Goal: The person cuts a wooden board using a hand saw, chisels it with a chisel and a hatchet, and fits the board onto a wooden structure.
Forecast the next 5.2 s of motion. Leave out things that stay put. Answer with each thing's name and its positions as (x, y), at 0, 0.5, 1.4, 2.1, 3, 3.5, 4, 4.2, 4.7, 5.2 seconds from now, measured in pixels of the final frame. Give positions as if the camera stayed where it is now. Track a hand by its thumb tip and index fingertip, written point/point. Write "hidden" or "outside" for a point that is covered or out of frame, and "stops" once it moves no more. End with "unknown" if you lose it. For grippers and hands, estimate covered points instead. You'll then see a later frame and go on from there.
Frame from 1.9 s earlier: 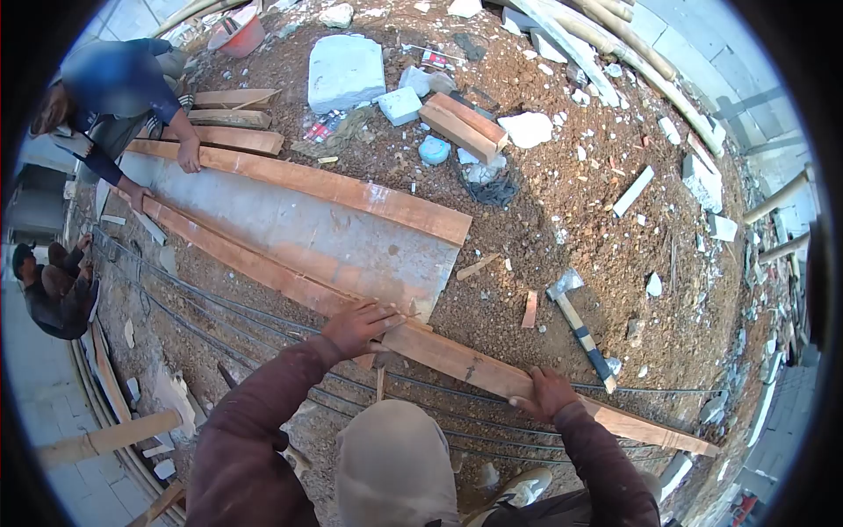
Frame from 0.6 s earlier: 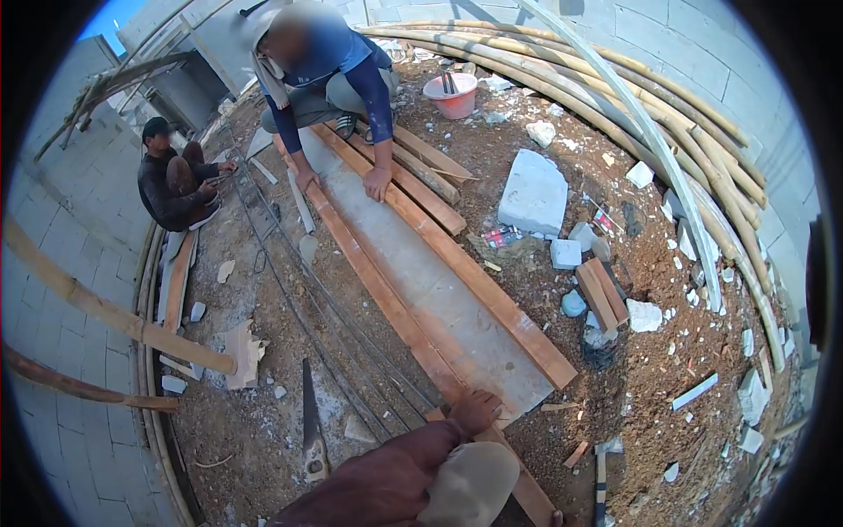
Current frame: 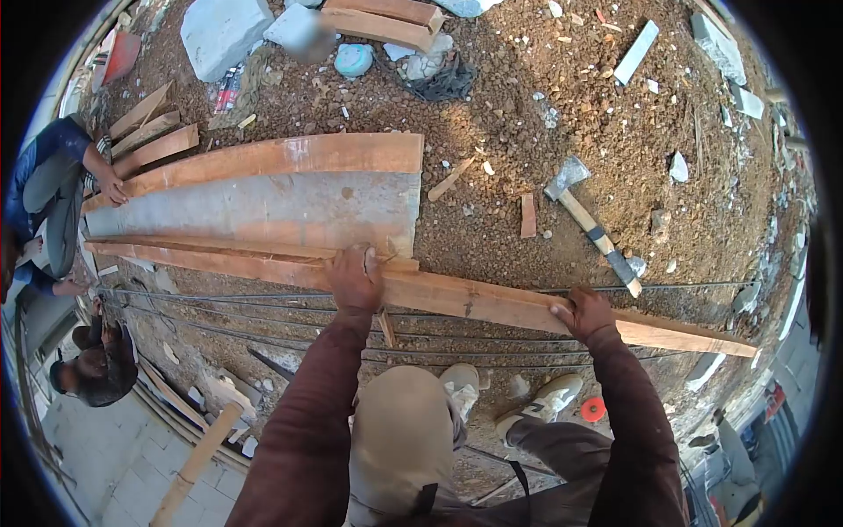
long reddish wooden plank: (547, 312) (546, 314) (541, 312) (557, 331) (576, 329) (490, 313) (454, 301) (509, 310) (602, 314) (610, 295)
pink bucket of nails: (116, 58) (116, 58) (116, 58) (116, 58) (116, 58) (116, 58) (286, 69) (318, 43) (658, 396) (607, 386)
right hand: (551, 309)/(572, 306) (548, 308)/(576, 307) (544, 305)/(571, 290) (381, 426)/(387, 404) (499, 502)/(525, 492) (307, 108)/(359, 94) (308, 83)/(325, 81) (369, 73)/(377, 72) (633, 483)/(638, 469) (593, 438)/(585, 429)

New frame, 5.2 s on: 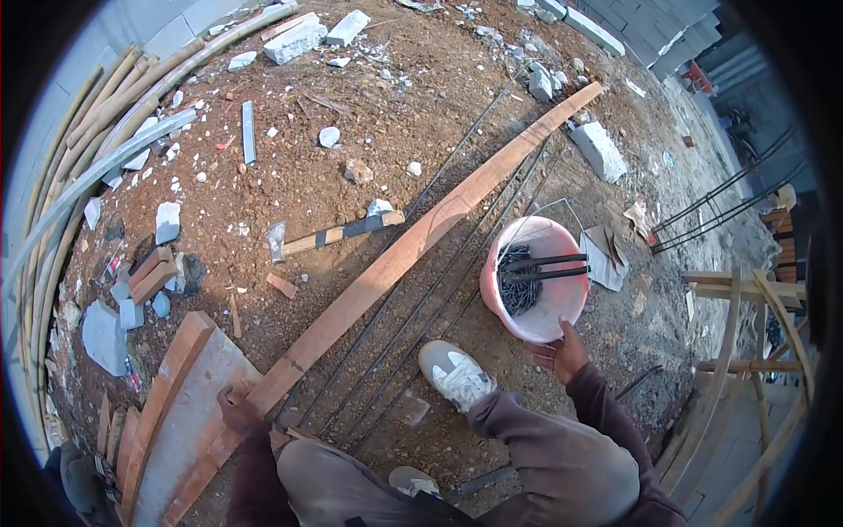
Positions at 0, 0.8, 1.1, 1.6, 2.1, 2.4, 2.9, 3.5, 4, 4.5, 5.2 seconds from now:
long reddish wooden plank: (415, 242) (348, 300) (313, 318) (313, 320) (372, 279) (370, 286) (434, 217) (422, 232) (362, 292) stops
white concrete block chunk: (167, 223) (167, 223) (167, 223) (179, 224) (183, 189) (386, 243) (432, 296) (407, 237) (371, 257) hidden hidden
left hand: (232, 394)/(229, 388) (234, 391)/(232, 387) (232, 392)/(230, 387) (234, 391)/(234, 388) (235, 392)/(234, 389) (274, 354)/(252, 344) (369, 306)/(344, 285) (375, 308)/(347, 289) (370, 314)/(346, 295) stops
right hand: (560, 320)/(549, 325) (295, 270)/(298, 257) (160, 216)/(172, 185) (178, 233)/(194, 206) (180, 193)/(208, 162) (410, 263)/(411, 247) (444, 310)/(458, 297) (423, 259)/(434, 250) (383, 269)/(380, 222) (401, 279)/(374, 259) (403, 277)/(375, 255)

